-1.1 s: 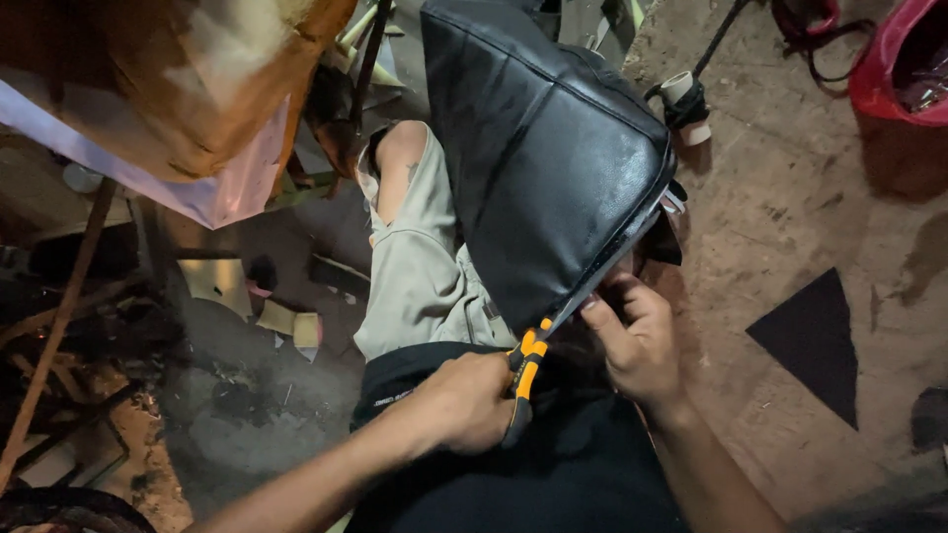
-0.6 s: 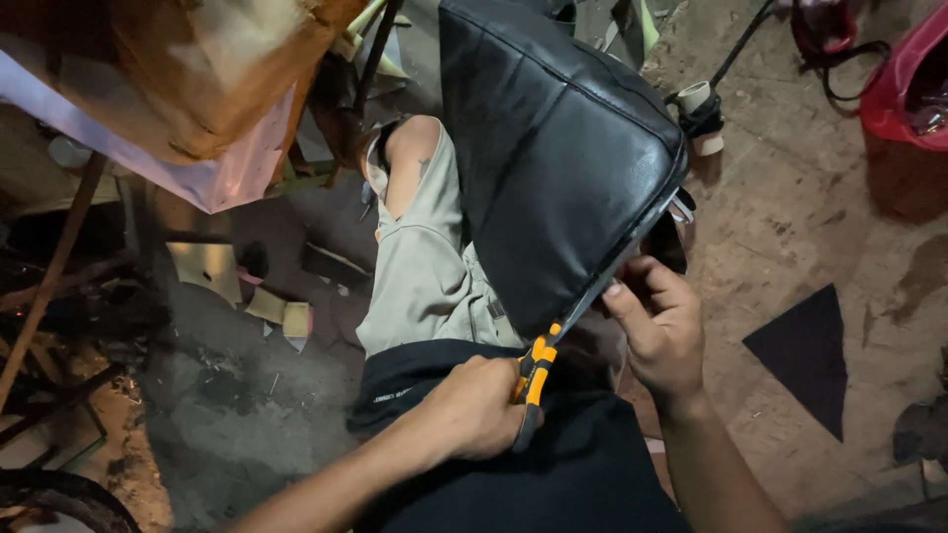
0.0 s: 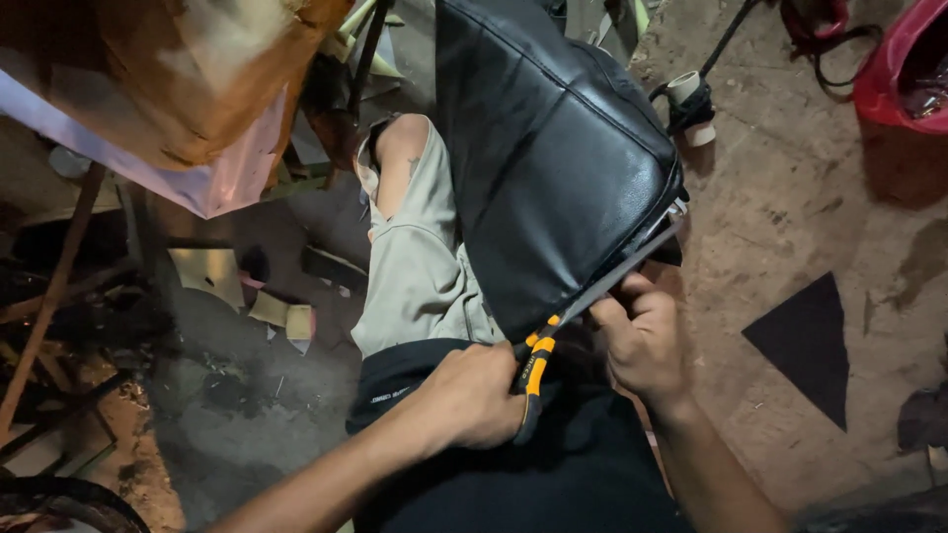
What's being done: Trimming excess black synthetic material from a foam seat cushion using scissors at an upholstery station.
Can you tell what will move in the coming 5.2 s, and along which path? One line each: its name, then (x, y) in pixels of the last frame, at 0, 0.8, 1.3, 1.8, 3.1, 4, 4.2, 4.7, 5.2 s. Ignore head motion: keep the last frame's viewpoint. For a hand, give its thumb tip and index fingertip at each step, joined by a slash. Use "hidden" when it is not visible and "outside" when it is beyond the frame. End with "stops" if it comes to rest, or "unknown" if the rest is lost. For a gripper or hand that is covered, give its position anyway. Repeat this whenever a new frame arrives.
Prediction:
orange and black scissors: (557, 318) (560, 324) (572, 318) (574, 318) (572, 315) (566, 321) (577, 311) (569, 316) (563, 314)
left hand: (535, 399)/(505, 385) (524, 399)/(506, 395) (540, 398)/(517, 387) (544, 394)/(514, 391) (541, 396)/(506, 399) (537, 406)/(511, 400) (567, 396)/(528, 393) (539, 396)/(515, 398) (536, 395)/(513, 390)
right hand: (594, 295)/(596, 308) (618, 277)/(610, 277) (617, 281)/(609, 283) (618, 289)/(621, 307) (608, 295)/(600, 293) (625, 282)/(627, 300) (614, 281)/(607, 285) (611, 286)/(601, 277) (589, 294)/(601, 316)

